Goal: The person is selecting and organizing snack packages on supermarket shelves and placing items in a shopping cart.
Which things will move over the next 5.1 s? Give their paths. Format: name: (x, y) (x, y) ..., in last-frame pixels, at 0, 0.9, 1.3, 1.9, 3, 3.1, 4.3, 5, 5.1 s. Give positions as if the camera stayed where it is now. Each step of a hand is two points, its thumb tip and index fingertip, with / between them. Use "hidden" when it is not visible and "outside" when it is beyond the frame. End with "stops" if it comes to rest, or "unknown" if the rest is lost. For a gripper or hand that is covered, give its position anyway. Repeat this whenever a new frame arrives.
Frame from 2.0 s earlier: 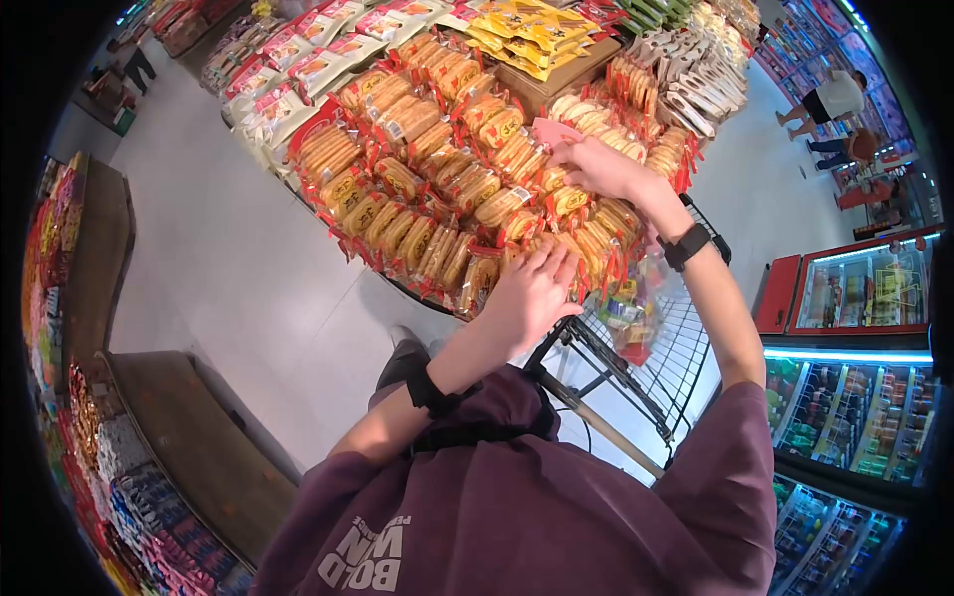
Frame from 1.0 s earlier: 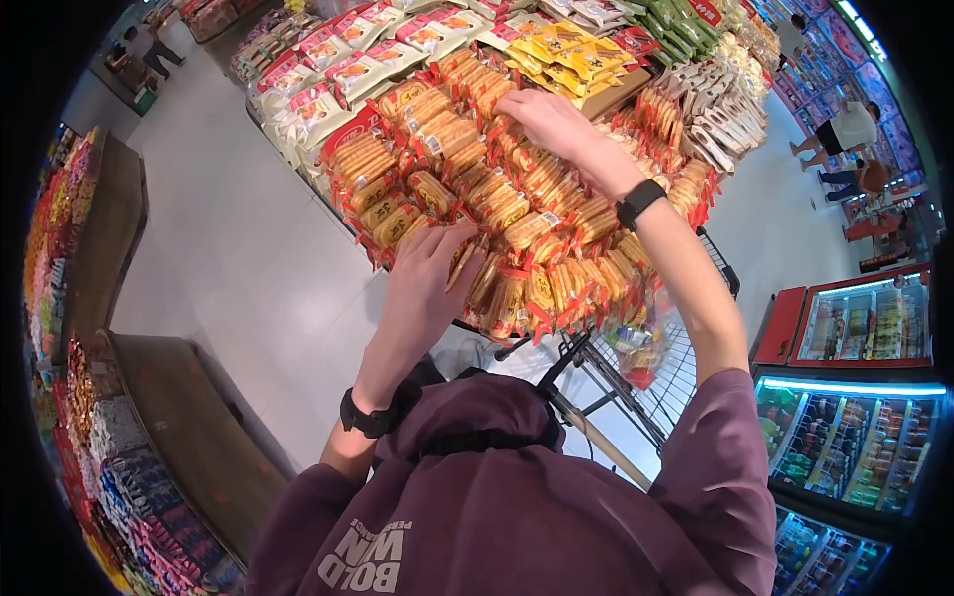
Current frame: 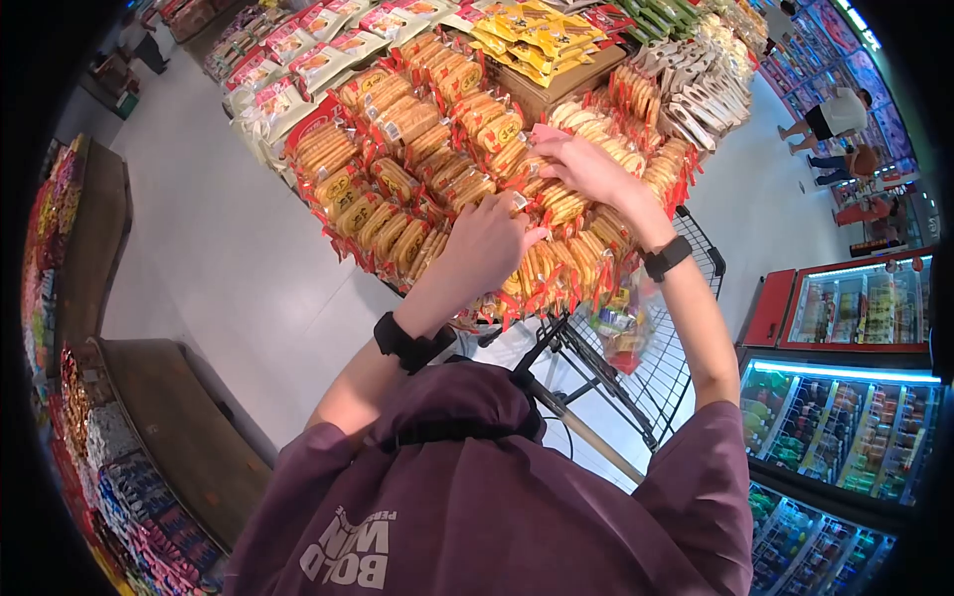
clear and red rice cracker pack: (510, 203) (500, 208) (497, 210) (494, 200) (486, 207) stops
clear and red rice cracker pack: (512, 231) (512, 231) (506, 225) hidden (506, 206) (506, 206) (506, 206) (502, 220) (518, 223)
pink plastic divider: (553, 137) (563, 147) (569, 157) stops
left hand: (537, 239)/(516, 227) (498, 234)/(488, 231) (475, 251)/(486, 224) (480, 238)/(491, 218) (446, 322)/(505, 231) (459, 316)/(508, 227) (482, 289)/(502, 218) (448, 290)/(468, 258) (454, 286)/(471, 257)
right hand: (542, 173)/(533, 154) (558, 187)/(536, 179) (529, 227)/(524, 211) (512, 267)/(535, 242) (503, 288)/(512, 262) (503, 284)/(510, 258) (490, 286)/(510, 280) (533, 225)/(515, 200) (549, 235)/(525, 206)

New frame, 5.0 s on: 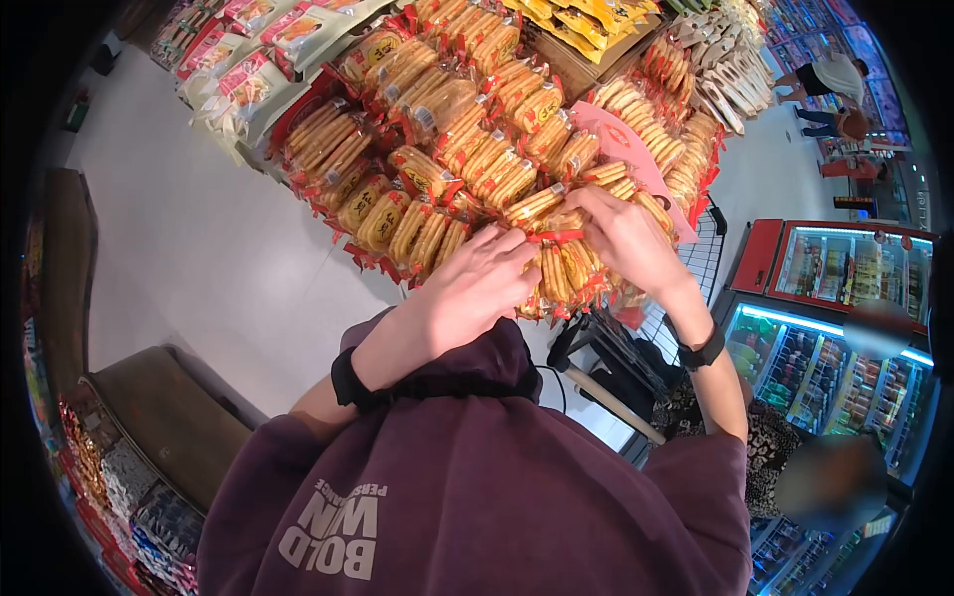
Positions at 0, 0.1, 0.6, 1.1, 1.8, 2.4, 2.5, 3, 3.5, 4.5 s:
clear and red rice cracker pack: (535, 204) (535, 204) (535, 204) (535, 204) (535, 204) (532, 215) (532, 210) (543, 219) (561, 221) (561, 221)
clear and red rice cracker pack: (560, 225) (579, 229) (563, 234) (567, 245) (574, 259) hidden hidden hidden hidden hidden
clear rice cracker pack with barcode: hidden hidden hidden hidden hidden hidden hidden (309, 132) (309, 132) (385, 64)
left hand: (507, 307)/(528, 272) (513, 302)/(530, 270) (519, 304)/(533, 267) (539, 306)/(565, 261) (537, 308)/(560, 275) (532, 310)/(554, 275) (530, 309)/(555, 275) (526, 313)/(550, 277) (543, 315)/(557, 267) (285, 212)/(283, 199)
right hand: (591, 229)/(576, 203) (610, 242)/(587, 211) (599, 283)/(564, 256) (596, 252)/(582, 242) (574, 211)/(569, 192) (550, 224)/(536, 198) (559, 215)/(535, 193) (572, 221)/(555, 211) (437, 162)/(407, 148) (405, 127)/(378, 24)

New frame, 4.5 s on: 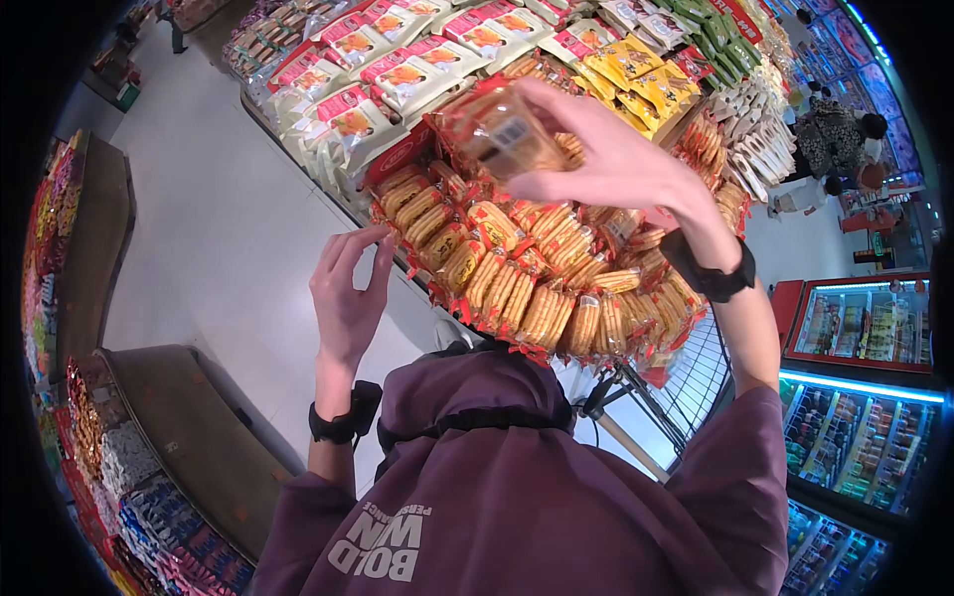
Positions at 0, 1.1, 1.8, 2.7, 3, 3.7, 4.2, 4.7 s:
clear and red rice cracker pack: (614, 280) (614, 280) (614, 280) (604, 280) (587, 279) (595, 277) (615, 263) (600, 277)
clear rice cracker pack with barcode: (504, 134) (607, 251) (565, 210) stops
left hand: (386, 243)/(387, 231) (599, 279)/(597, 225) (562, 239)/(541, 210) (564, 236)/(550, 207) (573, 276)/(569, 248) (570, 259)/(568, 229) (618, 287)/(624, 256) (557, 251)/(559, 223)
right hand: (521, 192)/(498, 97) (619, 237)/(619, 212) (617, 267)/(604, 255) (633, 284)/(630, 271) (622, 275)/(613, 267) (629, 270)/(620, 248) (650, 266)/(650, 238) (673, 284)/(678, 270)

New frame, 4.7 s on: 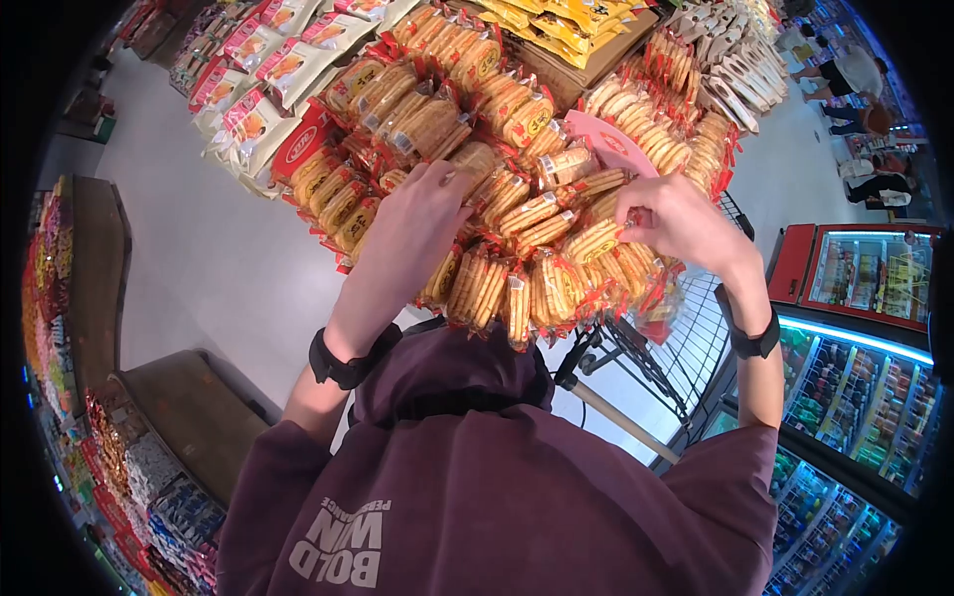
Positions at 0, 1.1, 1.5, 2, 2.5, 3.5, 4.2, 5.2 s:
clear and red rice cracker pack: (425, 127) (417, 126) (450, 94) (471, 154) hidden hidden hidden hidden
clear and red rice cracker pack: hidden hidden (407, 115) (407, 115) (401, 121) (394, 120) (386, 122) (377, 118)
left hand: (467, 212)/(467, 179) (462, 182)/(458, 160) (442, 179)/(441, 174) (456, 184)/(458, 171) (457, 207)/(463, 182) (460, 241)/(474, 194) (458, 246)/(473, 199) (476, 259)/(496, 205)
right hand: (628, 236)/(630, 218) (451, 135)/(419, 107) (489, 100)/(473, 70) (498, 165)/(484, 143) (421, 125)/(391, 113) (503, 187)/(499, 176) (442, 122)/(403, 95) (465, 128)/(453, 108)

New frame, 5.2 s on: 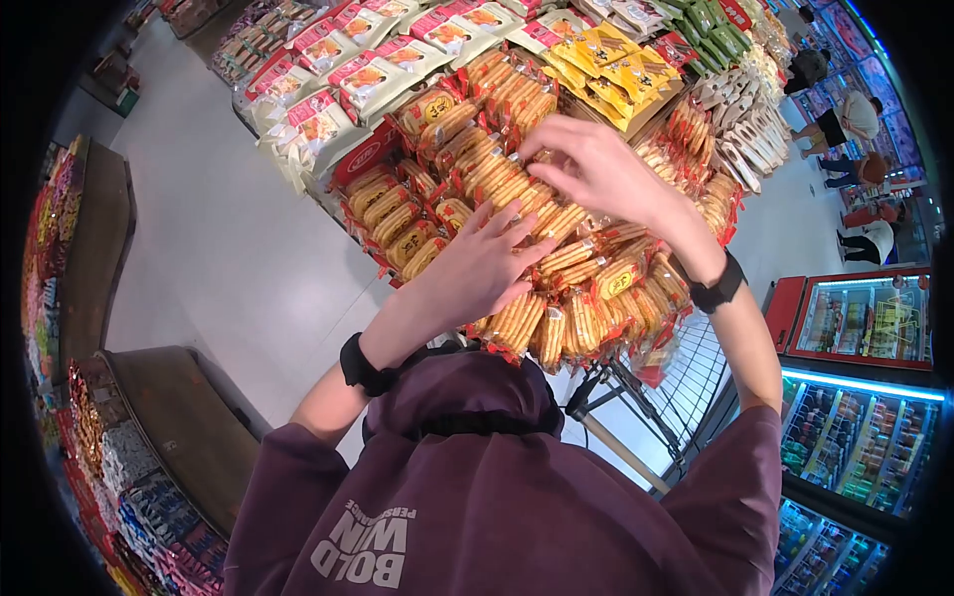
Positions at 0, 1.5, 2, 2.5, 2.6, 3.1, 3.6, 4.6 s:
clear rice cracker pack with barcode: (534, 156) (564, 159) (553, 158) (576, 141) (595, 141) (613, 190) (617, 194) (623, 205)
pink plastic divider: (650, 203) (650, 203) hidden hidden hidden (653, 179) (670, 179) (690, 186)
left hand: (526, 288)/(550, 242) (543, 186)/(533, 150) (539, 182)/(514, 162) (556, 150)/(538, 146) (577, 155)/(556, 152) (605, 202)/(593, 183) (600, 207)/(586, 188) (602, 232)/(604, 211)
right hand: (538, 172)/(531, 153) (614, 155)/(608, 131) (612, 229)/(598, 208) (623, 202)/(616, 193) (624, 207)/(617, 196) (628, 218)/(627, 209) (633, 223)/(633, 213) (636, 284)/(631, 259)

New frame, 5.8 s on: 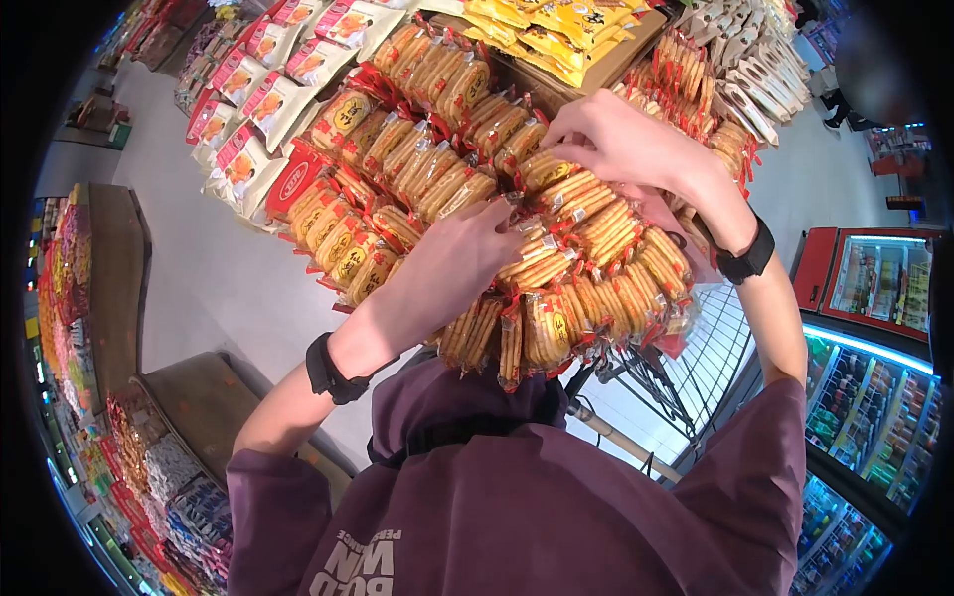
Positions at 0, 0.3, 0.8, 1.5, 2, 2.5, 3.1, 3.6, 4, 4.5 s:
left hand: (509, 255)/(512, 244) (459, 221)/(462, 203) (336, 155)/(319, 123) (482, 163)/(481, 145) (499, 207)/(507, 177) (478, 212)/(479, 196) (332, 159)/(322, 137) (293, 163)/(289, 149) (281, 266)/(276, 247) (331, 272)/(306, 252)
right hand: (563, 151)/(553, 142) (513, 95)/(489, 70) (478, 85)/(440, 78) (529, 132)/(504, 112) (536, 154)/(526, 132) (537, 147)/(527, 146) (540, 130)/(530, 131) (491, 256)/(479, 217) (448, 231)/(442, 218) (360, 117)/(319, 111)

